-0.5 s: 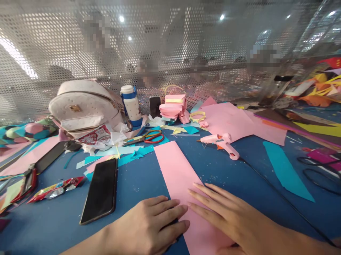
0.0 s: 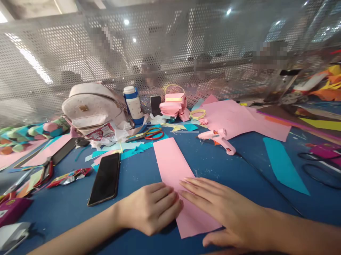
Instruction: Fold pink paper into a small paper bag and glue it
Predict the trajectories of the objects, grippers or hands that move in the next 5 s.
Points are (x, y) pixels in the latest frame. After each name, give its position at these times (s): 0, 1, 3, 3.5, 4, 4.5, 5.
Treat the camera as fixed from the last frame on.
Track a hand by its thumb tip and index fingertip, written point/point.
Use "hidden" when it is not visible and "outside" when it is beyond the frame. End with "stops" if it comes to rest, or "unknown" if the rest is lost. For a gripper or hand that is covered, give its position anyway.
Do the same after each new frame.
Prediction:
pink paper sheet: (180, 183) (185, 171) (168, 163) (170, 166) (171, 165) (175, 171) (168, 181)
left hand: (176, 212)/(184, 203) (155, 155)/(159, 155) (148, 164)/(155, 163) (150, 157)/(156, 163) (150, 160)/(149, 166) (153, 168)/(159, 149) (159, 169)/(165, 157)
right hand: (204, 239)/(181, 193) (231, 190)/(224, 189) (186, 159)/(195, 160) (189, 162)/(196, 164) (192, 166)/(201, 167) (198, 154)/(181, 147) (169, 184)/(158, 161)

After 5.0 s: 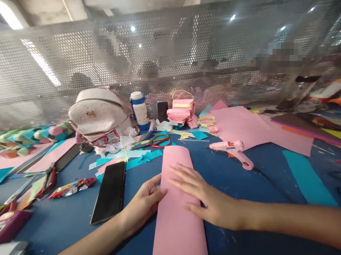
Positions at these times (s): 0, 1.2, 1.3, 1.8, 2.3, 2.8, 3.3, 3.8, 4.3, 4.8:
pink paper sheet: (180, 200) (180, 185) (180, 184) (179, 179) (180, 177) (183, 178) (183, 181) (169, 176) (167, 174) (159, 169)
left hand: (171, 188)/(176, 172) (167, 183)/(174, 170) (167, 183)/(173, 169) (166, 181)/(172, 168) (166, 181)/(172, 170) (169, 182)/(174, 173) (168, 183)/(175, 174) (155, 167)/(155, 157) (151, 165)/(152, 156) (144, 159)/(146, 150)
right hand: (183, 207)/(168, 178) (191, 161)/(185, 172) (193, 159)/(185, 170) (192, 155)/(183, 161) (191, 150)/(182, 157) (196, 146)/(187, 153) (200, 138)/(191, 145) (185, 164)/(178, 178) (182, 173)/(192, 189) (182, 180)/(184, 190)

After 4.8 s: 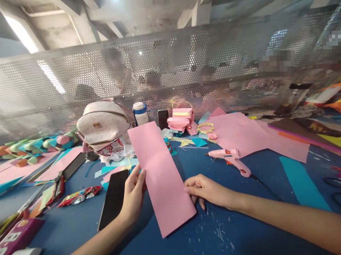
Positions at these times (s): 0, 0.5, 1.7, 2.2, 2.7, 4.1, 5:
pink paper sheet: (161, 178) (171, 194) (176, 192) (189, 205) (189, 206) (185, 198) (192, 213)
left hand: (147, 169)/(148, 160) (143, 163)/(166, 159) (156, 177)/(159, 177) (152, 206)/(161, 181) (163, 221)/(180, 214) (160, 225)/(163, 213) (173, 240)/(184, 228)
right hand: (182, 189)/(184, 198) (198, 214)/(198, 224) (204, 195)/(197, 195) (223, 199)/(214, 204) (224, 203)/(216, 206) (217, 203)/(220, 206) (207, 193)/(193, 166)

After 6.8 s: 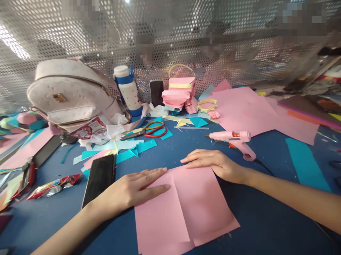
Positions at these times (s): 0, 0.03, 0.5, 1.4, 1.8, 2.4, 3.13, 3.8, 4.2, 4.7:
pink paper sheet: (180, 205) (179, 206) (181, 208) (175, 211) (174, 210) (176, 208) stops
left hand: (149, 188)/(169, 185) (149, 188)/(168, 184) (152, 192)/(170, 189) (142, 183)/(160, 170) (159, 196)/(171, 177) (160, 209)/(174, 201) (169, 230)/(190, 227) (169, 232)/(191, 231) (170, 229)/(188, 229) (168, 227)/(188, 228)
right hand: (200, 163)/(185, 167) (201, 161)/(186, 167) (192, 210)/(169, 190) (193, 233)/(167, 209) (193, 234)/(167, 210) (192, 229)/(171, 212) (193, 231)/(172, 214) stops

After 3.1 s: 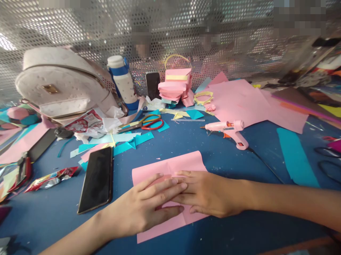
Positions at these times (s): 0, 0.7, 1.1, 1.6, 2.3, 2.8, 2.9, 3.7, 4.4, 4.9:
pink paper sheet: (172, 193) (171, 193) (171, 192) (171, 192) (171, 192) (171, 192) (170, 192) (173, 196) (172, 206) (169, 197)
left hand: (166, 211)/(186, 208) (166, 213)/(186, 212) (167, 211)/(184, 210) (165, 210)/(183, 209) (165, 210)/(185, 209) (166, 211)/(186, 210) (166, 213)/(186, 212) (152, 192)/(172, 181) (129, 187)/(153, 169) (143, 158)/(140, 165)
right hand: (188, 212)/(169, 199) (188, 212)/(168, 200) (189, 214)/(169, 199) (188, 213)/(169, 199) (188, 214)/(168, 199) (188, 212)/(168, 198) (188, 213)/(168, 199) (194, 218)/(170, 193) (209, 242)/(166, 214) (228, 150)/(189, 114)

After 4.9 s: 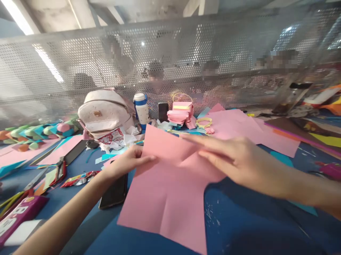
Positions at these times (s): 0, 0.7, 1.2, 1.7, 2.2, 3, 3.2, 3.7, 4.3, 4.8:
pink paper sheet: (173, 183) (179, 192) (177, 196) (178, 189) (178, 188) (178, 190) (177, 193) (174, 194) stops
left hand: (157, 161)/(153, 167) (155, 165)/(161, 166) (157, 172)/(166, 165) (168, 197)/(172, 171) (171, 207)/(174, 174) (173, 213)/(175, 177) (175, 214)/(174, 178) (173, 211)/(172, 178) (170, 208)/(164, 173) (171, 209)/(165, 174)
right hand: (202, 152)/(183, 133) (206, 161)/(194, 144) (187, 166)/(175, 162) (187, 194)/(175, 170) (188, 191)/(176, 171) (189, 190)/(177, 172) (186, 188)/(175, 171) (179, 189)/(168, 168) (180, 189)/(169, 169) unknown

